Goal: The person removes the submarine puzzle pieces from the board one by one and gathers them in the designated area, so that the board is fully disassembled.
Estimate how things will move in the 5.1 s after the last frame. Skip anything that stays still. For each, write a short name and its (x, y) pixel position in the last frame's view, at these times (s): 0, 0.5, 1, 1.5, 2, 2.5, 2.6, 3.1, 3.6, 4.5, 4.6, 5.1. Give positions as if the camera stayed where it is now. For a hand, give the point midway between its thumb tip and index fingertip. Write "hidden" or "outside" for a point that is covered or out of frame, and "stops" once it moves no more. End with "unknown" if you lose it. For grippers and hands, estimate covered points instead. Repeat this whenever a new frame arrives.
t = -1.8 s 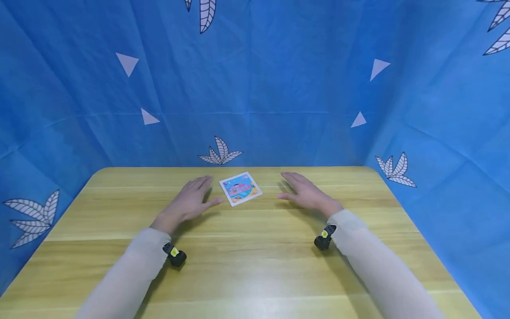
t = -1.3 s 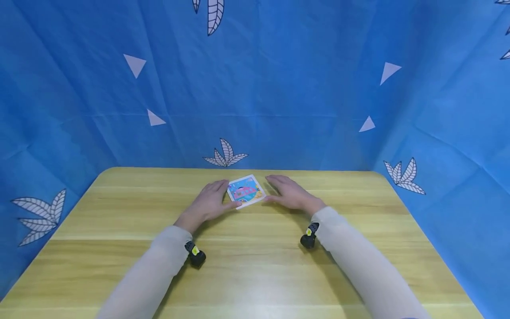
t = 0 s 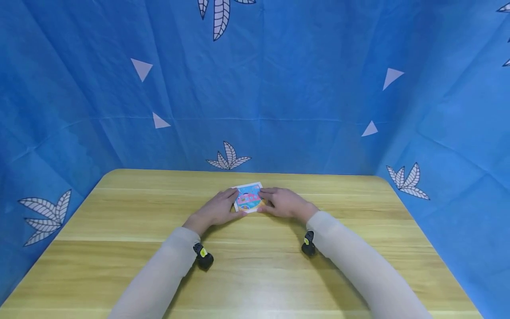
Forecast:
white-framed submarine puzzle board: (249, 198) (251, 205) (253, 214) (253, 223) (252, 229) stops
light blue corner puzzle piece: (256, 188) (261, 194) (263, 204) (265, 213) (262, 217) (263, 216) (263, 216) hidden hidden hidden hidden hidden
light blue edge puzzle piece: (247, 190) (251, 196) (254, 204) (254, 213) stops
blue and pink corner puzzle piece: (240, 191) (243, 196) (245, 204) (245, 212) (244, 217) hidden hidden hidden hidden hidden hidden hidden
left hand: (245, 201) (246, 207) (246, 216) (245, 226) (244, 231) (253, 234) stops
right hand: (260, 200) (264, 209) (266, 220) (268, 230) (264, 229) (261, 212) stops

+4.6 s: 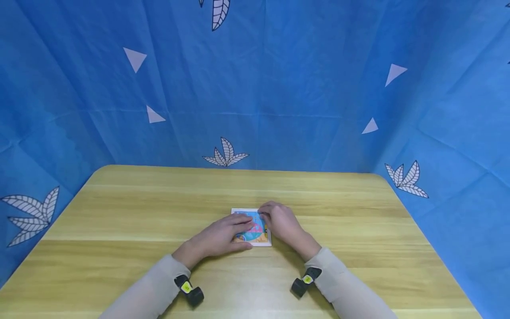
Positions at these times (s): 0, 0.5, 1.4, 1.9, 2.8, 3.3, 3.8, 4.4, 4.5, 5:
light blue corner puzzle piece: hidden hidden hidden hidden (260, 214) (261, 213) (261, 213) (268, 211) (273, 210) (290, 207)
right hand: (261, 213) (261, 213) (260, 212) (260, 212) (259, 211) (259, 210) (261, 209) (270, 202) (274, 201) (291, 199)

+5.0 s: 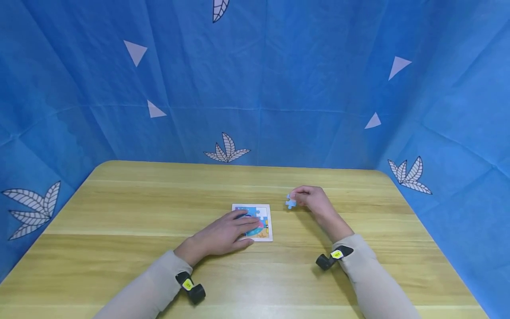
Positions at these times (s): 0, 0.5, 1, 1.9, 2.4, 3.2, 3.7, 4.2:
light blue corner puzzle piece: (291, 203) (311, 204) (314, 206) stops
left hand: (259, 230) (259, 231) (259, 230) (259, 230) (258, 230) (247, 223) stops
right hand: (292, 195) (310, 195) (313, 198) (314, 195) (311, 190) (267, 202) (259, 209) (258, 210)

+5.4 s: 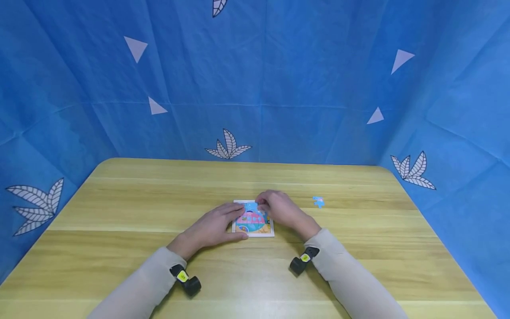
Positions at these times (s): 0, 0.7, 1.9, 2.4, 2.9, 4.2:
light blue edge puzzle piece: (252, 207) (253, 207) (252, 206) (252, 208) (252, 207) (268, 199)
right hand: (259, 204) (259, 205) (259, 202) (259, 204) (259, 204) (273, 194)

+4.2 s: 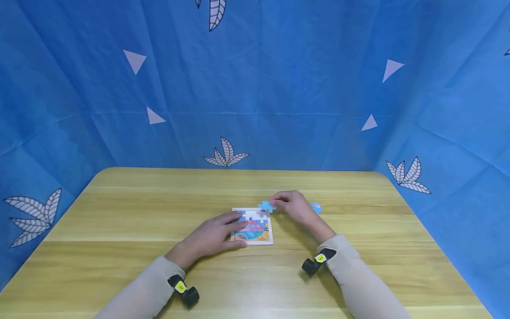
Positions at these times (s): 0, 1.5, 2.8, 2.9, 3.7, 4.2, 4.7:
light blue edge puzzle piece: (266, 206) (299, 206) stops
right hand: (271, 201) (302, 200) (300, 200) (297, 201) (266, 208) (247, 211) (246, 216)

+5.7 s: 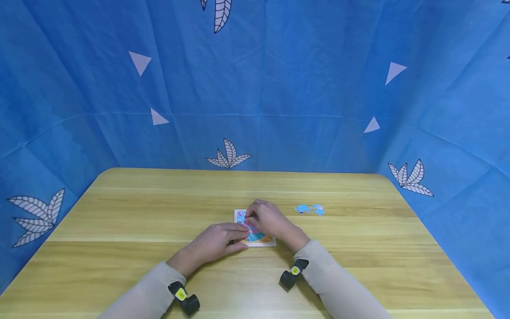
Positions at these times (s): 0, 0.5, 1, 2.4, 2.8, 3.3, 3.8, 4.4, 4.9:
blue and pink corner puzzle piece: (241, 216) (242, 216) (241, 216) (249, 212) (264, 206) (282, 199) (288, 207) stops
right hand: (248, 219) (248, 219) (248, 218) (254, 205) (269, 199) (285, 193) (290, 200) stops

